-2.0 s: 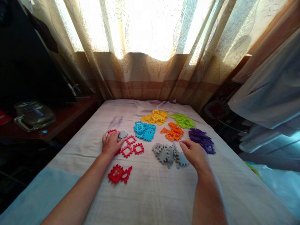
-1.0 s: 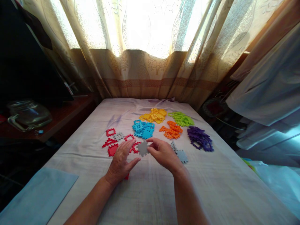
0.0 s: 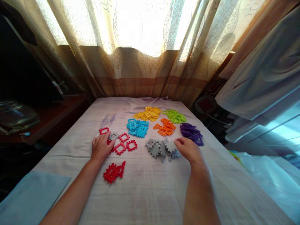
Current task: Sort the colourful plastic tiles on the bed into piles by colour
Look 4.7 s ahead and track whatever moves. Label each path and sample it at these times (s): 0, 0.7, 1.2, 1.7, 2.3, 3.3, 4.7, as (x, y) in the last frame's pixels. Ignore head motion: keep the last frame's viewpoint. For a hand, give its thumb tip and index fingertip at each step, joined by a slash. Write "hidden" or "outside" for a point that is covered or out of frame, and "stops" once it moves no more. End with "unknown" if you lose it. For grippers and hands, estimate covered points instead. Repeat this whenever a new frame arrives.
grey window tile: (113, 136) (121, 141) (157, 137) hidden hidden hidden hidden
red square frame tile: (132, 146) (132, 146) (132, 146) (132, 146) (132, 146) (132, 146) (151, 140)
pile of grey tiles: (162, 149) (162, 149) (162, 149) (162, 149) (173, 152) (200, 160) (194, 156)
left hand: (113, 140)/(111, 133) (120, 148)/(116, 136) (123, 150)/(121, 137) (127, 156)/(128, 145) (114, 161)/(114, 150) (117, 164)/(114, 150) (92, 144)/(98, 143)
right hand: (175, 141)/(174, 142) (143, 140)/(141, 137) (163, 136)/(160, 133) (164, 137)/(165, 134) (152, 148)/(153, 144) (177, 152)/(175, 144) (150, 142)/(150, 144)

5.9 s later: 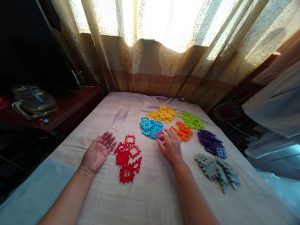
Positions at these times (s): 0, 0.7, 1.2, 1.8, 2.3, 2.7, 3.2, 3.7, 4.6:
red square frame tile: (160, 136) (166, 145) (169, 146) hidden hidden hidden hidden hidden hidden
red triangular tile: (137, 165) (137, 165) (137, 166) (165, 146) (165, 147) (164, 149) (164, 149) hidden hidden
red window tile: (127, 173) (127, 173) (127, 173) (127, 173) (127, 173) (125, 171) (133, 159) (167, 146) (167, 147)
right hand: (159, 139)/(159, 140) (162, 145)/(160, 146) (143, 168)/(140, 164) (168, 151)/(169, 151) (155, 155)/(154, 152) (130, 179)/(129, 168) (138, 159)/(140, 165) (174, 144)/(173, 151) (126, 164)/(126, 157)

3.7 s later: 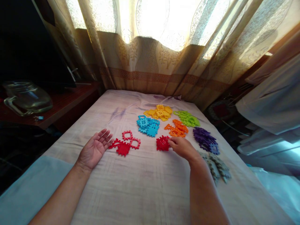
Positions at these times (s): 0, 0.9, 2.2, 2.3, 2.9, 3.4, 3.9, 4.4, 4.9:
red square frame tile: (135, 143) (135, 143) (135, 143) (135, 143) (138, 149) (165, 143) (168, 149) hidden hidden
solid red square tile: (123, 149) (121, 151) (173, 142) stops
red triangular tile: (115, 144) (115, 144) (115, 144) (115, 144) (115, 144) (115, 144) (115, 144) (116, 148) (162, 138)
right hand: (170, 141)/(169, 148) (122, 160)/(123, 154) (147, 143)/(145, 136) (139, 147)/(138, 138) (140, 154)/(141, 152) (172, 149)/(170, 148) (138, 148)/(135, 143) (121, 148)/(121, 148) (164, 141)/(164, 142)

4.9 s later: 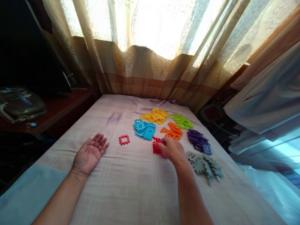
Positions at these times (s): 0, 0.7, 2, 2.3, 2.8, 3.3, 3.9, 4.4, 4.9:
pile of grey tiles: (205, 166) (205, 166) (205, 166) (199, 164) (156, 156) (126, 151) stops
pile of red tiles: hidden hidden (163, 148) (163, 148) (148, 143) (119, 133) stops
pile of purple tiles: (199, 141) (199, 141) (199, 141) (199, 141) (199, 141) (195, 139) (158, 141) (143, 151) (143, 151)
pile of green tiles: (181, 121) (181, 121) (181, 121) (181, 121) (181, 121) (181, 121) (181, 121) (181, 121) (172, 120)
left hand: (92, 140)/(98, 135) (92, 140)/(98, 135) (92, 141)/(97, 137) (94, 143)/(98, 138) (91, 145)/(96, 140) (92, 145)/(97, 138) (110, 151)/(111, 140) (121, 140)/(119, 131) (116, 138)/(116, 132)
right hand: (160, 144)/(160, 146) (129, 149)/(126, 139) (176, 159)/(170, 157) (216, 155)/(210, 149) (162, 147)/(162, 143) (199, 130)/(199, 128) (155, 142)/(158, 133) (157, 130)/(155, 125) unknown

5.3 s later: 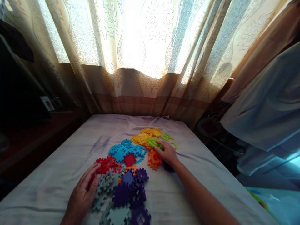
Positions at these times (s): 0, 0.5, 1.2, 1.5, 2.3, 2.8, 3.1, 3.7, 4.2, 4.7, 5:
pile of green tiles: (157, 142) (139, 160) (139, 160) (135, 163) (127, 161) hidden hidden hidden hidden hidden hidden
pile of orange tiles: (154, 157) (147, 173) (147, 173) (150, 177) (138, 180) hidden hidden hidden hidden hidden hidden
pile of yellow tiles: (146, 136) (143, 138) (133, 139) (133, 139) (126, 137) (108, 156) (94, 198) hidden hidden hidden hidden
heap of mixed-colour tiles: hidden hidden hidden hidden hidden hidden (130, 181) (128, 177) (125, 176) stops
left hand: (98, 177)/(100, 167) (98, 176)/(100, 166) (98, 175)/(101, 166) (98, 176)/(101, 167) (105, 178)/(100, 163) (105, 175)/(96, 161) (85, 173)/(87, 160) (119, 187)/(116, 164) outside/(122, 195) (112, 149)/(112, 138) (109, 144)/(106, 143)
right hand: (155, 148)/(155, 143) (149, 131)/(153, 128) (164, 146)/(169, 141) (148, 151)/(144, 146) (123, 134)/(127, 132) (112, 162)/(113, 158) outside/(107, 188) (125, 175)/(128, 152) (162, 160)/(166, 153) (145, 150)/(146, 143) (144, 142)/(147, 140)

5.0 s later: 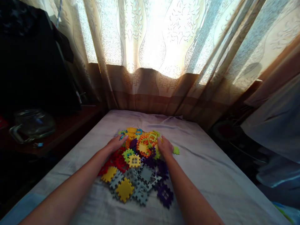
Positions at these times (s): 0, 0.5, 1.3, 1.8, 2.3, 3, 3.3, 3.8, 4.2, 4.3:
heap of mixed-colour tiles: (139, 164) (136, 169) (135, 160) (135, 160) (135, 160) (134, 177) (131, 173) (131, 172) (136, 174) (137, 177)
left hand: (128, 135)/(124, 135) (141, 142)/(140, 137) (127, 172)/(126, 149) (123, 131)/(119, 127) (142, 128)/(141, 129) (110, 203)/(118, 168) (127, 204)/(129, 169) (108, 169)/(105, 158) (124, 156)/(120, 147) (131, 168)/(127, 153)
right hand: (159, 138)/(161, 137) (135, 138)/(134, 136) (140, 166)/(144, 145) (166, 138)/(166, 135) (140, 129)/(141, 126) outside/(152, 179) (136, 207)/(139, 172) (129, 149)/(133, 142) (142, 166)/(139, 153) (148, 160)/(146, 148)

